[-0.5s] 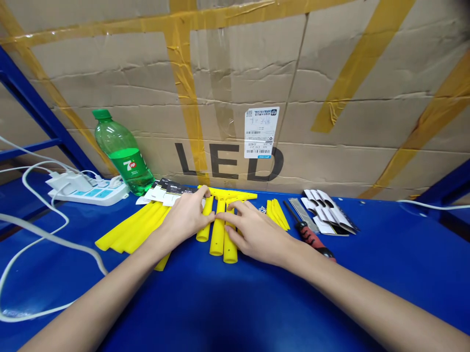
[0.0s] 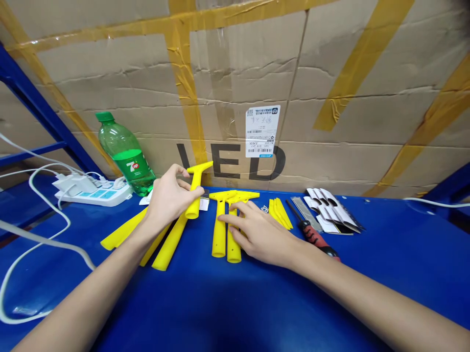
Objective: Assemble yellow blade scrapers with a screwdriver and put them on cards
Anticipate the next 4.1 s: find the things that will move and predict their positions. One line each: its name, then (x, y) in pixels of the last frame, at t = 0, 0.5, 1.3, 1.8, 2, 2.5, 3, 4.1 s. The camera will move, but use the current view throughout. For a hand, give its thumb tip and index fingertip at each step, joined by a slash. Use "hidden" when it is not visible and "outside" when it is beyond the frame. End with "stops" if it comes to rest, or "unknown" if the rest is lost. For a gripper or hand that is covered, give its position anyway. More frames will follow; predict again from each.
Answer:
yellow T-shaped scraper body: (195, 186) (256, 214) (262, 231) (260, 224) (260, 223) (261, 222) (264, 233) (274, 231)
steel scraper blade: hidden hidden hidden hidden hidden (306, 207) (309, 210) (325, 238)
left hand: (203, 190)/(192, 179) (259, 225)/(247, 211) (292, 228)/(277, 233) (287, 217)/(272, 225) (287, 217)/(273, 225) (289, 220)/(279, 224) (298, 231)/(286, 238) (300, 245)/(297, 230)
right hand: (231, 227)/(218, 219) (290, 181)/(292, 186) (334, 211)/(331, 212) (316, 220)/(313, 215) (318, 217)/(313, 215) (316, 217)/(311, 214) (326, 210)/(316, 207) (324, 241)/(324, 236)

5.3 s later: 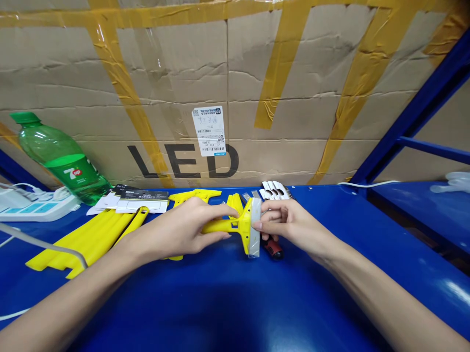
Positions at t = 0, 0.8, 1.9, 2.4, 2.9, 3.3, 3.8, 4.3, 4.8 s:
yellow T-shaped scraper body: (218, 226) (217, 227) (209, 217) (213, 224) (214, 226) (214, 226) (206, 217) (188, 207) (189, 210)
steel scraper blade: (255, 228) (255, 228) (244, 211) (250, 226) (252, 225) (251, 226) (243, 216) (221, 205) (222, 208)
left hand: (226, 234)/(236, 217) (228, 235)/(235, 217) (223, 224)/(227, 209) (225, 231)/(231, 214) (226, 236)/(235, 218) (225, 235)/(234, 217) (217, 226)/(222, 212) (200, 213)/(203, 208) (201, 215)/(204, 212)
right hand: (246, 230)/(263, 226) (246, 221)/(249, 205) (256, 227)/(242, 224) (244, 214)/(258, 208) (246, 215)/(259, 199) (248, 206)/(256, 197) (255, 200)/(258, 196) (241, 208)/(236, 201) (241, 201)/(234, 197)

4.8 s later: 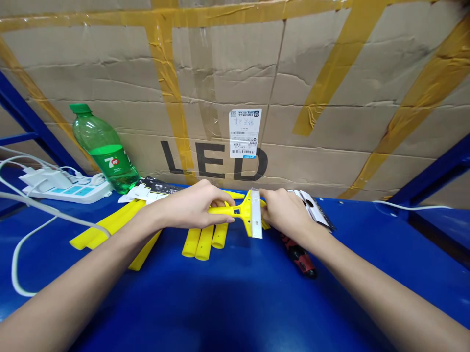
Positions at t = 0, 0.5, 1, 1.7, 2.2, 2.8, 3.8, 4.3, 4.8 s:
yellow T-shaped scraper body: (222, 211) (226, 213) (237, 223) (239, 226) (241, 227) (244, 229) (248, 225) (201, 197) (202, 199)
steel scraper blade: (256, 214) (260, 217) (272, 228) (275, 232) (273, 235) (291, 241) (286, 235) (230, 200) (232, 203)
yellow blade clamp plate: (263, 206) (284, 197) (318, 221) (285, 232) (281, 233) (282, 237) (277, 232) (223, 198) (226, 202)
left hand: (236, 219)/(235, 215) (241, 222)/(239, 216) (249, 234)/(250, 222) (253, 238)/(253, 226) (258, 239)/(259, 227) (259, 242)/(266, 227) (247, 232)/(271, 236) (207, 200)/(222, 198) (209, 204)/(226, 203)
right hand: (269, 207)/(261, 202) (288, 198)/(289, 202) (304, 218)/(325, 229) (282, 228)/(280, 202) (275, 233)/(276, 225) (277, 244)/(271, 229) (274, 232)/(285, 234) (257, 210)/(251, 206) (257, 215)/(253, 214)

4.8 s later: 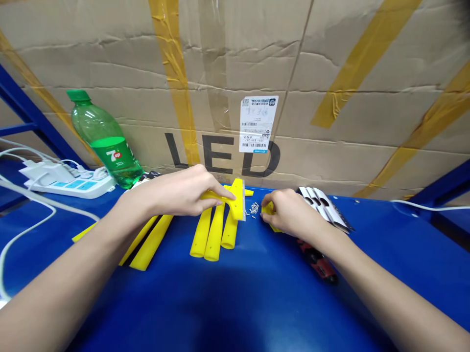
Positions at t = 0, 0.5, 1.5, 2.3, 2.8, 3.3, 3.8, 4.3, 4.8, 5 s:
yellow T-shaped scraper body: (211, 196) (219, 199) (228, 210) (231, 206) (232, 208) (232, 209) (232, 210) (225, 209) (216, 202) (216, 203)
steel scraper blade: (244, 200) (249, 205) (259, 220) (269, 218) (272, 222) (273, 223) (273, 224) (262, 219) (248, 210) (248, 210)
yellow blade clamp plate: (237, 199) (242, 204) (252, 216) (260, 215) (263, 218) (264, 220) (264, 221) (254, 218) (241, 209) (241, 209)
small metal nut: hidden (258, 200) (256, 198) (259, 197) hidden hidden hidden (256, 204) (242, 197) (242, 197)
left hand: (219, 202)/(237, 201) (224, 205)/(242, 207) (233, 217)/(250, 220) (242, 217)/(257, 216) (244, 220)/(261, 218) (244, 220)/(261, 219) (244, 221)/(261, 222) (235, 218)/(251, 221) (221, 209)/(240, 211) (222, 209)/(240, 211)
right hand: (268, 214)/(263, 212) (267, 202)/(258, 202) (260, 200)/(261, 196) (259, 197)/(255, 184) (262, 202)/(257, 186) (260, 199)/(258, 186) (260, 202)/(256, 190) (260, 190)/(256, 189) (264, 212)/(259, 214) (264, 213)/(259, 215)

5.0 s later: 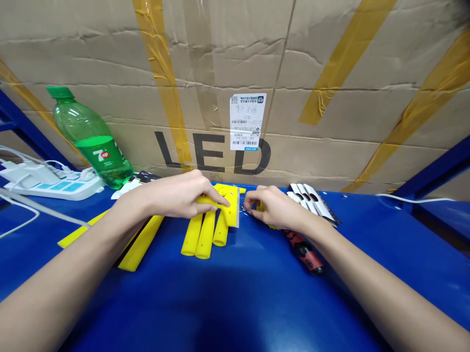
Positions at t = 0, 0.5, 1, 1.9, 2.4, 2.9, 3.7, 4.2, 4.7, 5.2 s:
yellow T-shaped scraper body: (206, 200) (213, 202) (212, 199) (218, 201) (229, 211) (255, 237) (257, 230) (194, 234) (193, 240) (220, 257)
steel scraper blade: (238, 207) (246, 212) hidden hidden hidden (294, 243) (296, 236) (224, 179) (226, 186) (259, 203)
yellow blade clamp plate: (231, 206) (239, 206) (238, 200) (245, 203) (259, 210) (281, 240) (285, 232) hidden hidden hidden
small metal nut: (232, 195) (238, 193) (236, 188) (248, 194) (256, 197) (278, 220) (281, 208) hidden hidden hidden
small metal nut: (245, 207) (241, 204) (238, 205) (244, 207) (260, 217) (282, 253) hidden hidden hidden hidden
small silver screw: hidden hidden hidden hidden hidden hidden hidden (246, 212) (257, 213) (272, 215)
left hand: (212, 207)/(230, 208) (224, 208)/(237, 210) (222, 204)/(235, 199) (229, 209)/(241, 204) (240, 220)/(250, 209) (257, 255)/(279, 250) (240, 243)/(280, 246) (213, 200)/(213, 186) (213, 207)/(215, 192) (244, 223)/(242, 202)
right hand: (255, 210)/(250, 211) (248, 203)/(257, 201) (256, 213)/(259, 220) (264, 216)/(271, 221) (282, 236)/(300, 253) (283, 230)/(283, 232) (287, 223)/(284, 227) (254, 215)/(250, 215) unknown

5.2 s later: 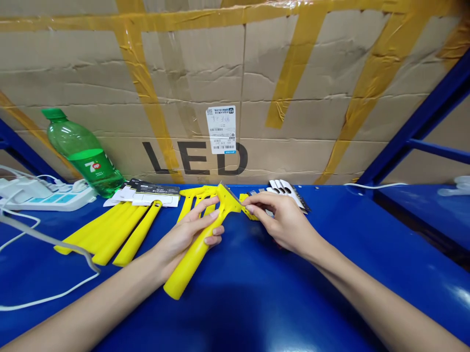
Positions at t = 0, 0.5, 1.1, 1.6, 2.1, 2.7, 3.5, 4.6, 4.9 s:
yellow T-shaped scraper body: (201, 243) (203, 253) (197, 256) (194, 257) (177, 238) (178, 237) (181, 242) (212, 263) (212, 265)
steel scraper blade: (233, 197) (236, 197) (232, 199) (234, 201) (202, 184) (198, 184) (203, 186) hidden hidden
small silver screw: (244, 205) (243, 213) (238, 217) (226, 205) (196, 187) (192, 189) (197, 189) hidden hidden
small silver screw: hidden hidden hidden hidden hidden (222, 208) (231, 212) (241, 211) (242, 212)
left hand: (220, 213)/(220, 197) (224, 219)/(223, 205) (220, 221)/(220, 209) (218, 224)/(218, 211) (193, 203)/(193, 188) (188, 202)/(190, 188) (194, 205)/(194, 192) (237, 227)/(234, 218) (237, 229)/(236, 221)
right hand: (249, 206)/(241, 207) (244, 215)/(242, 215) (240, 217)/(238, 218) (237, 222)/(241, 204) (239, 206)/(237, 208) (227, 210)/(221, 210) (239, 215)/(235, 220) (247, 215)/(244, 208) (251, 215)/(239, 210)

